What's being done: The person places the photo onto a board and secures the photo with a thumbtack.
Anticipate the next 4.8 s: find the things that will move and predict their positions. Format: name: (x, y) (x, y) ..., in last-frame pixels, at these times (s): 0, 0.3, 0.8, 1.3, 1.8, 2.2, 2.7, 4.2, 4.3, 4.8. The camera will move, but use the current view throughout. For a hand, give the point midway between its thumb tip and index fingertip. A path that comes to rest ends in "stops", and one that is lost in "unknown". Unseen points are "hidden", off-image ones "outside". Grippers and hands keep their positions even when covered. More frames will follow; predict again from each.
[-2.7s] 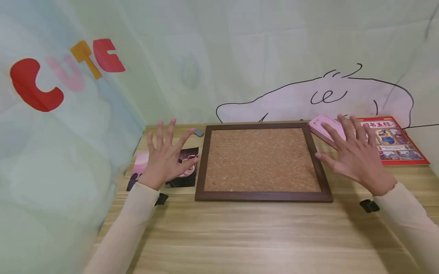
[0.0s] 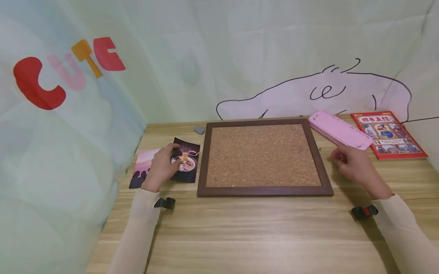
dark ramen photo: (185, 161) (183, 160) (180, 151) (191, 149) (197, 149) (202, 146) (210, 146) (227, 150) (228, 150) (226, 153)
small thumbtack: hidden hidden hidden (330, 159) (323, 150) (317, 147) (305, 146) (278, 140) (277, 139) (272, 139)
left hand: (172, 152) (170, 150) (168, 142) (177, 141) (184, 140) (188, 137) (196, 136) (212, 143) (213, 144) (211, 147)
right hand: (324, 161) (323, 159) (323, 158) (320, 157) (314, 152) (308, 149) (297, 147) (271, 140) (270, 140) (266, 139)

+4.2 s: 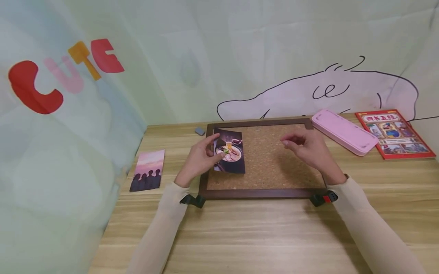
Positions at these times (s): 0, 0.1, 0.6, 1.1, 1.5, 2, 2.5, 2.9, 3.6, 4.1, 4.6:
small thumbtack: (281, 141) (279, 140) (274, 140) (272, 140) (272, 140) (270, 141) (262, 139) (248, 136) (236, 143) (233, 143) (229, 145)
left hand: (213, 144) (213, 145) (212, 149) (213, 150) (213, 153) (214, 157) stops
right hand: (274, 141) (272, 141) (268, 140) (266, 141) (266, 141) (264, 142) (254, 140) (241, 137) (229, 142) (226, 142) (222, 145)

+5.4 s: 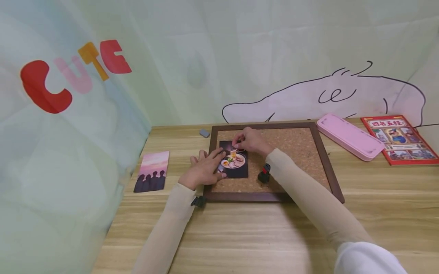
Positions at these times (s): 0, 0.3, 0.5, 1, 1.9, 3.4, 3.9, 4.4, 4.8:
left hand: (218, 163) (218, 163) (218, 163) (218, 163) (218, 163) (218, 163) (218, 163) (213, 156) (194, 152)
right hand: (226, 145) (226, 146) (227, 146) (225, 144) (225, 144) (226, 145) (236, 145) (264, 144) (286, 146)

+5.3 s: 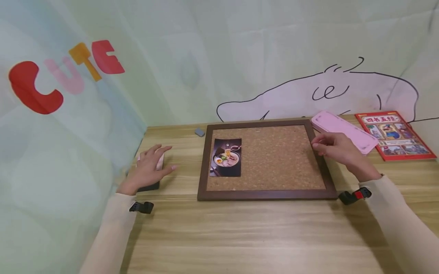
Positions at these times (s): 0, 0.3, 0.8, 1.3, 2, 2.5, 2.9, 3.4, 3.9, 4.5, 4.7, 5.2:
pink sunset silhouette photo: (151, 171) (151, 171) (151, 171) (150, 170) (151, 170) (151, 170) (155, 171) (160, 161) (173, 155) (198, 153) (207, 151) (227, 149)
small thumbtack: hidden hidden hidden hidden (323, 150) (322, 146) (322, 144) (323, 142) (321, 142) (318, 141) stops
left hand: (166, 157) (156, 158) (148, 163) (151, 166) (149, 167) (146, 167) (139, 163) (143, 152) (156, 145) (181, 143) (190, 141) (209, 139)
right hand: (302, 144) (313, 144) (317, 147) (314, 150) (314, 150) (316, 148) (314, 146) (314, 143) (312, 143) (308, 142) stops

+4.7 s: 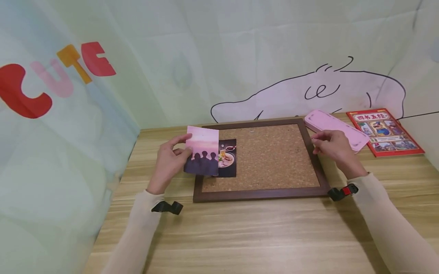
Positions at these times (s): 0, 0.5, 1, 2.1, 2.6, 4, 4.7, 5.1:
pink sunset silhouette photo: (202, 151) (221, 149) (240, 148) (270, 150) (278, 153) (282, 156) stops
small thumbtack: (311, 139) (311, 138) (308, 139) (304, 139) (303, 139) (294, 136) (285, 140) (281, 140)
left hand: (184, 143) (204, 140) (221, 139) (250, 142) (259, 144) (264, 150) stops
right hand: (302, 139) (302, 139) (298, 139) (296, 139) (294, 138) (283, 137) (276, 140) (273, 140)

